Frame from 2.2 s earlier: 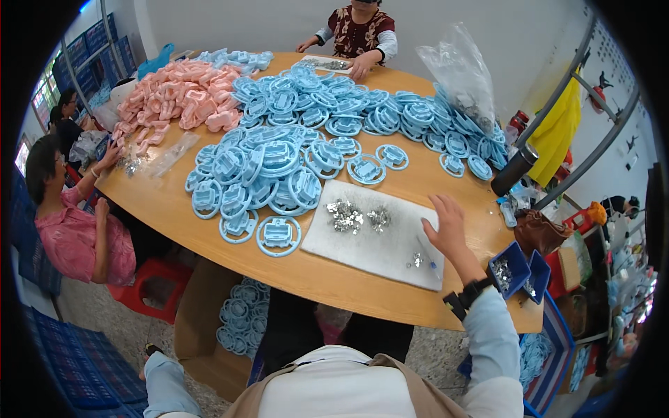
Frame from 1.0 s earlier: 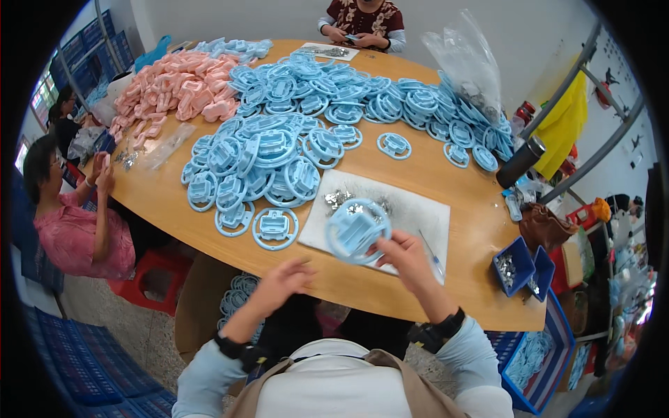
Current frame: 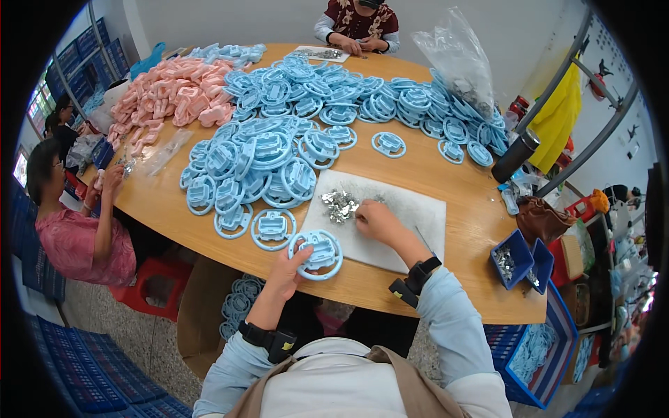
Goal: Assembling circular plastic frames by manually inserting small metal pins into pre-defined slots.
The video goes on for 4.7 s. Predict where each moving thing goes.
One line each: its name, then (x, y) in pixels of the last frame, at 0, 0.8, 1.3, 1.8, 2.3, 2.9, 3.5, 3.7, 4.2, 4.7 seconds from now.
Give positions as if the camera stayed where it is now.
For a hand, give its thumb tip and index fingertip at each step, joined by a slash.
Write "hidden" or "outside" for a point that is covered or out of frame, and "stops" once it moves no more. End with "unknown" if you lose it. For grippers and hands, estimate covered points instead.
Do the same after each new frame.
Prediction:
light blue circular plastic frame: (316, 255) (342, 257) (354, 264) (356, 255) (353, 265) (352, 266) (353, 266) (355, 266) (357, 279) (351, 258)
left hand: (309, 248)/(310, 242) (333, 241)/(339, 241) (343, 243)/(355, 245) (349, 242)/(353, 236) (346, 249)/(352, 247) (351, 247)/(355, 248) (353, 253)/(353, 250) (352, 258)/(354, 253) (349, 272)/(353, 263) (346, 249)/(347, 243)
right hand: (360, 221)/(361, 220) (374, 238)/(373, 235) (368, 249)/(368, 244) (374, 250)/(375, 246) (365, 257)/(363, 250) (365, 258)/(362, 250) (361, 256)/(361, 248) (364, 253)/(369, 239) (371, 267)/(372, 253) (396, 252)/(396, 251)

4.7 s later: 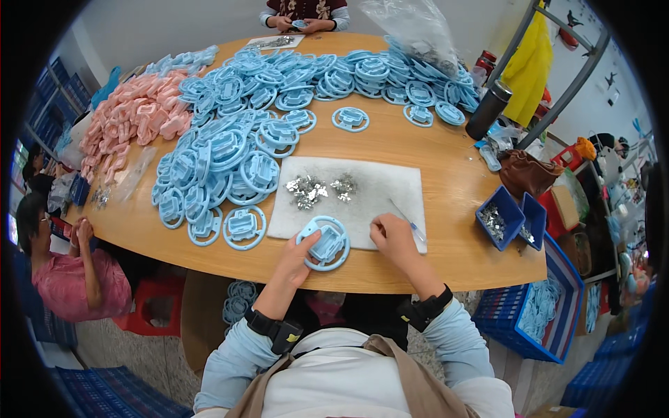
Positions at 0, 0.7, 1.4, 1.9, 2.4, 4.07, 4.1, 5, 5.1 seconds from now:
small blue-handled screwdriver: (408, 220) (408, 220) (408, 220) (408, 220) (405, 202) (326, 235) (326, 235) (343, 227) (358, 211)
right hand: (372, 228)/(373, 228) (335, 228)/(336, 226) (333, 241)/(329, 227) (347, 230)/(349, 214) (405, 203)/(407, 202) (333, 250)/(325, 230) (333, 249)/(324, 230) (338, 234)/(331, 227) (344, 215)/(345, 210)

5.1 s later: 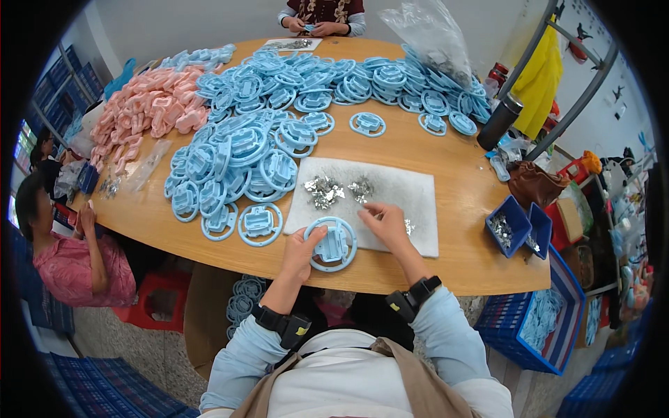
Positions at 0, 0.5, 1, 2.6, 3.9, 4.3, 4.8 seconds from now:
light blue circular plastic frame: (330, 245) (337, 256) (345, 257) (277, 289) hidden hidden hidden
light blue circular plastic frame: (260, 223) (260, 223) (260, 223) (260, 223) (260, 290) (277, 277) (297, 275)
small blue-handled screwdriver: (374, 213) (371, 218) (363, 223) (288, 267) (351, 223) (364, 204) (366, 209)
left hand: (325, 230)/(328, 230) (337, 234)/(338, 229) (342, 233)/(344, 231) (265, 273)/(270, 270) (257, 287)/(256, 282) (272, 273)/(272, 271) (291, 267)/(292, 260)
right hand: (360, 217)/(361, 212) (365, 220)/(365, 217) (349, 232)/(351, 230) (282, 274)/(278, 253) (354, 222)/(350, 216) (359, 208)/(358, 205) (361, 213)/(362, 210)

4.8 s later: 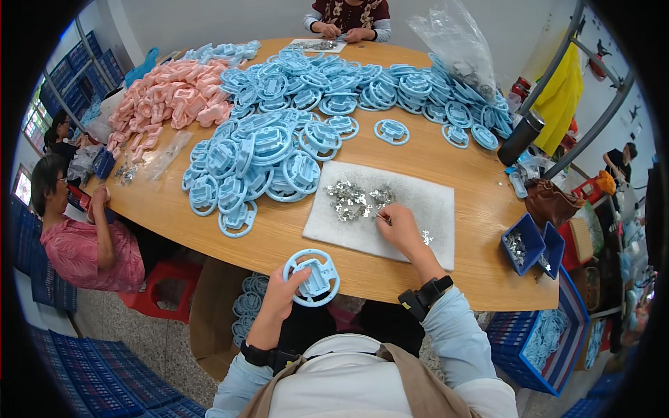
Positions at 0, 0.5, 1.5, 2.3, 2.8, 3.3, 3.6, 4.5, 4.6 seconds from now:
light blue circular plastic frame: (311, 278) (319, 271) (327, 262) (333, 268) (331, 269) (332, 269) (333, 263) stops
small blue-handled screwdriver: (385, 217) (382, 218) (370, 226) hidden hidden (348, 253) (347, 250) hidden hidden
left hand: (306, 270)/(307, 262) (317, 264)/(316, 256) (321, 246)/(324, 245) (324, 247)/(331, 248) (328, 250)/(333, 251) stops
right hand: (379, 220)/(380, 218) (376, 223)/(376, 221) (363, 228)/(365, 227) (345, 258)/(335, 249) (344, 261)/(335, 251) (342, 258)/(339, 251) (343, 251)/(342, 238) (352, 274)/(339, 252) (351, 274)/(338, 252)

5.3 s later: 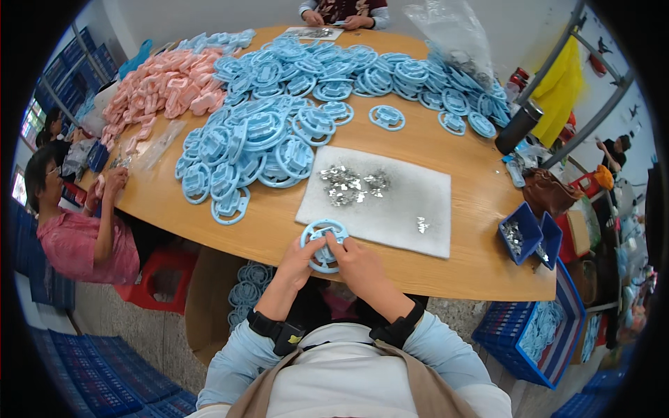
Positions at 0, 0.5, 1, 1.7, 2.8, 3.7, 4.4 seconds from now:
light blue circular plastic frame: (325, 246) (347, 265) (339, 242) (337, 238) (346, 238) (332, 232) (341, 235)
small blue-handled screwdriver: hidden (375, 244) (409, 218) (423, 215) hidden hidden hidden
left hand: (323, 239)/(325, 233) (343, 263)/(349, 257) (326, 237)/(337, 233) (329, 237)/(330, 227) (340, 233)/(340, 222) (320, 225)/(324, 212) (334, 230)/(334, 218)
right hand: (344, 259)/(332, 237) (365, 252)/(361, 239) (409, 216)/(409, 214) (421, 217)/(421, 214) (354, 228)/(352, 223) (342, 238)/(335, 213) (357, 246)/(345, 227)

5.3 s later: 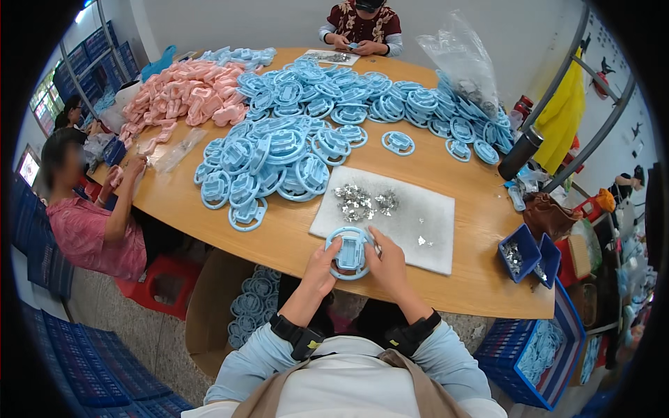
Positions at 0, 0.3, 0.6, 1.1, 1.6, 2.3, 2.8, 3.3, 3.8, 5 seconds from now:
light blue circular plastic frame: (350, 253) (343, 267) (343, 263) (347, 258) (355, 269) (352, 277) (350, 278) (350, 278) (347, 271) (340, 266)
small blue-handled screwdriver: (375, 245) (368, 250) (370, 245) (389, 213) (369, 234) (363, 246) stops
left hand: (339, 240)/(345, 236) (335, 249)/(344, 251) (338, 246)/(342, 245) (347, 245)/(349, 246) (354, 250)/(357, 245) (349, 255)/(356, 254) (349, 256)/(353, 255) (342, 249)/(350, 254) (345, 248)/(349, 249) (331, 249)/(337, 245)
right hand: (368, 248)/(368, 231) (363, 255)/(358, 242) (365, 250)/(360, 240) (389, 214)/(389, 213) (353, 237)/(356, 239) (354, 246)/(355, 245) (357, 249)/(354, 248) (354, 253)/(352, 249) (356, 250)/(357, 245) (345, 254)/(347, 237)

